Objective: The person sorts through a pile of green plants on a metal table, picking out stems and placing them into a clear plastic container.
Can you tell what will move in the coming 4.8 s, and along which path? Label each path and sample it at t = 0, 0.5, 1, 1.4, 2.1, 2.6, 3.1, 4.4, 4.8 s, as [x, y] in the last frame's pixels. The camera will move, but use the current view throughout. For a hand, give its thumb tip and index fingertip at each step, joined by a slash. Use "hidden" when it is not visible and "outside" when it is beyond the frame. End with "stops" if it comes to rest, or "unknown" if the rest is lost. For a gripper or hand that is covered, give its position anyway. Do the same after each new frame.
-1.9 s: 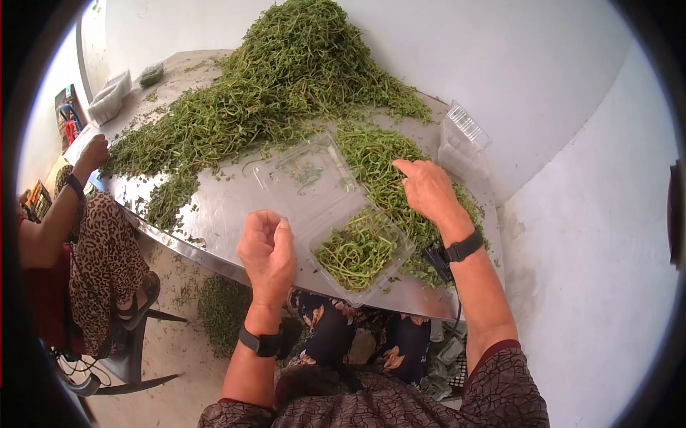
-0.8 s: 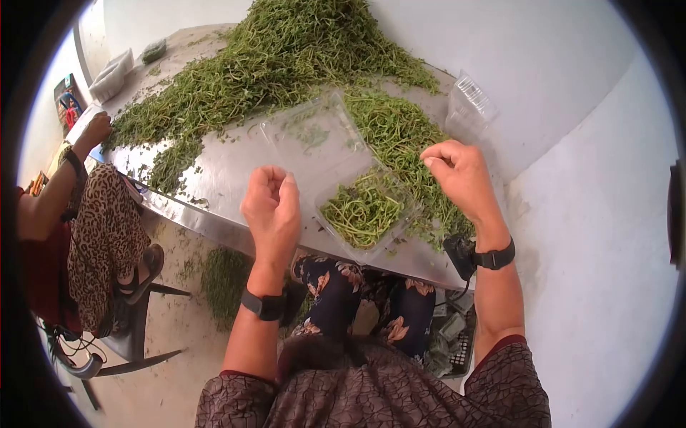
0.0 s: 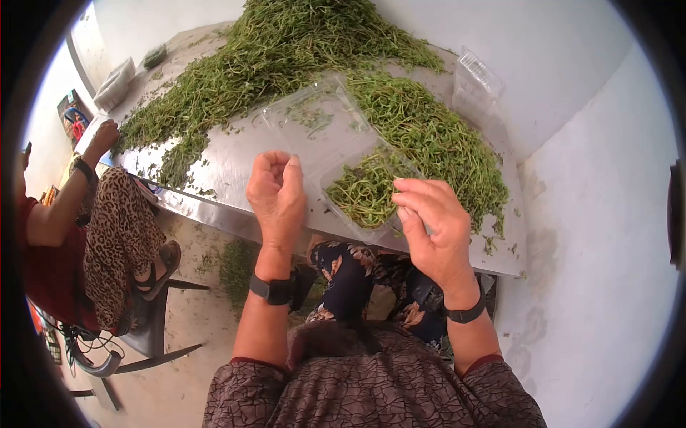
clear plastic clamshell container with stems: [345, 160] [345, 160] [361, 166] [371, 164] [360, 149] [368, 137] stops
left hand: [291, 156]/[289, 159] [277, 158]/[274, 161] [378, 237]/[364, 209] [384, 249]/[363, 219] [328, 212]/[336, 192] [338, 190]/[320, 157] [349, 187]/[354, 164] [397, 208]/[401, 181] [390, 201]/[394, 185]
right hand: [401, 210]/[398, 197] [395, 220]/[397, 206] [395, 223]/[398, 205] [398, 223]/[400, 207] [409, 215]/[416, 204] [408, 216]/[413, 209] [405, 219]/[409, 211] [415, 215]/[419, 213] [415, 216]/[418, 215]

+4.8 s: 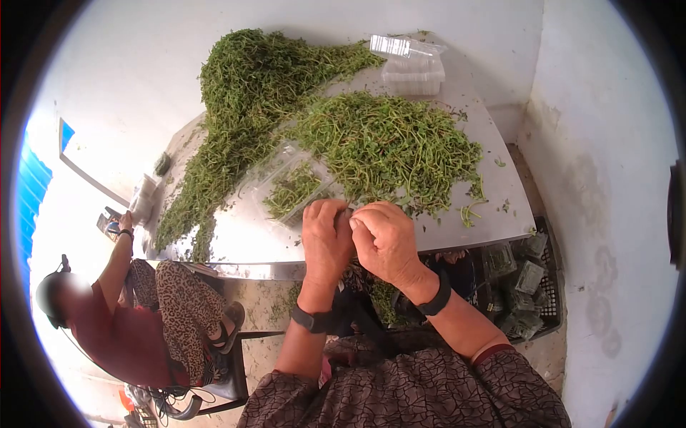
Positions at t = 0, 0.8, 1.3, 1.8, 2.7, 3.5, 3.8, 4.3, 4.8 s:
left hand: [343, 215]/[341, 201] [363, 191]/[361, 176] [354, 188]/[353, 184] [336, 187]/[336, 182] [274, 180]/[275, 173] [269, 205]/[272, 195] [282, 221]/[285, 205] [369, 280]/[369, 267] [393, 292]/[399, 296]
right hand: [356, 223]/[359, 221] [366, 217]/[369, 213] [373, 207]/[382, 180] [366, 211]/[372, 187] [361, 217]/[362, 207] [360, 221]/[360, 213] [358, 221]/[358, 215] [362, 217]/[361, 209] [354, 208]/[356, 206]

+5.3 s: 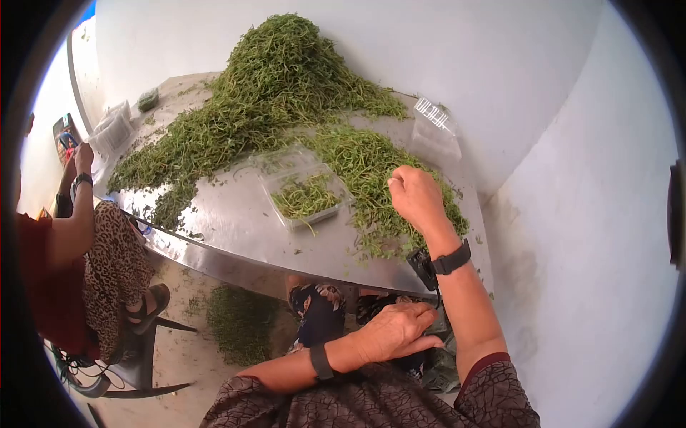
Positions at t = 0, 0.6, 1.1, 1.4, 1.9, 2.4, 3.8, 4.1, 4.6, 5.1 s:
left hand: [437, 346]/[433, 315] [430, 316]/[426, 295] [418, 291]/[432, 280] [388, 296]/[416, 278] [306, 240]/[302, 224] [298, 226]/[294, 208] [305, 234]/[297, 219] [306, 233]/[299, 220] [304, 231]/[299, 228] [305, 234]/[299, 234]
right hand: [393, 181]/[395, 183] [372, 160]/[381, 156] [363, 157]/[365, 143] [366, 159]/[371, 146] [375, 149]/[381, 146] [371, 150]/[375, 147] [381, 150]/[379, 148] [402, 148]/[397, 139] [412, 173]/[410, 171] [384, 158]/[392, 142]

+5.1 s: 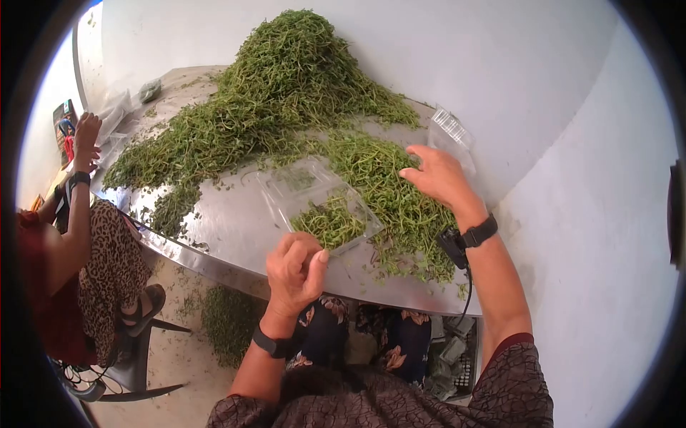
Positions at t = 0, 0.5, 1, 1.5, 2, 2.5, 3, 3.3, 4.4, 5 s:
clear plastic clamshell container with stems: [318, 205] [318, 205] [318, 205] [318, 205] [318, 205] [322, 218] [317, 217] [318, 222] [329, 227] [333, 225]
green plant stem: hidden hidden [414, 149] [446, 194] [423, 257] [428, 257] [424, 262] stops
left hand: [323, 251]/[317, 252] [322, 252]/[317, 252] [322, 250]/[318, 250] [322, 248]/[317, 242] [327, 249]/[317, 236] [351, 278]/[352, 258] [302, 268]/[306, 245] [317, 262]/[328, 245] [382, 285]/[388, 255] [399, 272]/[386, 254]
right hand: [404, 173]/[412, 155] [385, 164]/[383, 157] [419, 152]/[416, 146] [442, 197]/[439, 195] [431, 246]/[422, 243] [433, 257]/[426, 247] [432, 258]/[426, 248] [431, 258]/[427, 247] [428, 260]/[426, 248] [426, 262]/[425, 250]

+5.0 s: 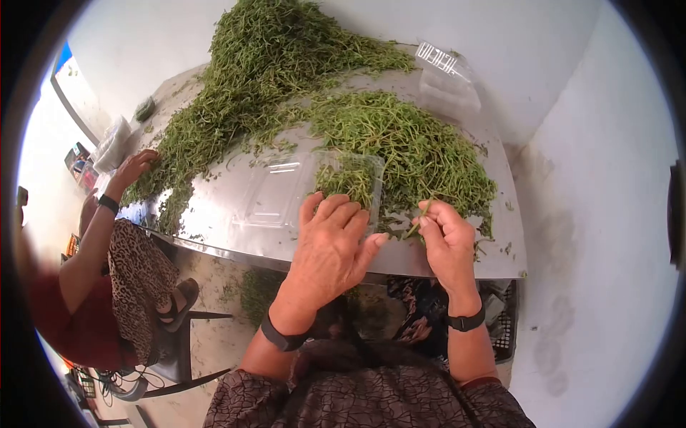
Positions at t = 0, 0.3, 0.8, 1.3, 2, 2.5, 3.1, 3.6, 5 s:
left hand: [380, 237]/[364, 217] [373, 240]/[363, 215] [372, 246]/[367, 213] [347, 243]/[349, 231] [341, 237]/[351, 232] [339, 240]/[344, 237] [375, 238]/[365, 210] [336, 260]/[329, 234] [286, 256]/[287, 236]
right hand: [423, 219]/[421, 205] [423, 220]/[421, 207] [421, 220]/[419, 207] [423, 219]/[417, 208] [424, 220]/[419, 210] [423, 219]/[419, 208] [424, 218]/[420, 207] [425, 217]/[420, 208] [379, 207]/[376, 197]

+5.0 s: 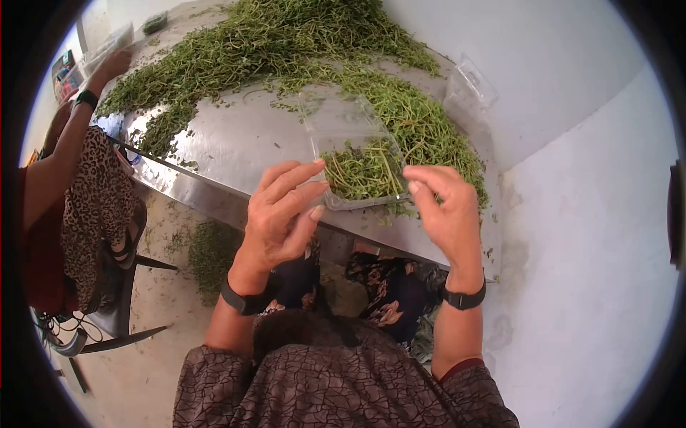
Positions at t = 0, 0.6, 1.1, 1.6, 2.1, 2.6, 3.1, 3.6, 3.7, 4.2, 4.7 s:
thin curved green plant stem: hidden hidden hidden hidden [441, 113] [467, 108] [410, 150] [382, 179] [370, 183] hidden hidden
left hand: [311, 207]/[323, 185] [325, 206]/[331, 176] [317, 181]/[322, 153] [321, 176]/[323, 153] [321, 176]/[323, 157] [318, 174]/[318, 155] [316, 169]/[319, 154] [318, 174]/[318, 155] stops
right hand: [416, 184]/[413, 174] [387, 186]/[392, 175] [443, 149]/[435, 138] [420, 127]/[413, 122] [444, 116]/[442, 113] [470, 112]/[461, 112] [419, 145]/[417, 147] [390, 179]/[385, 166] [383, 186]/[376, 175] [433, 157]/[424, 144] [420, 149]/[412, 149]

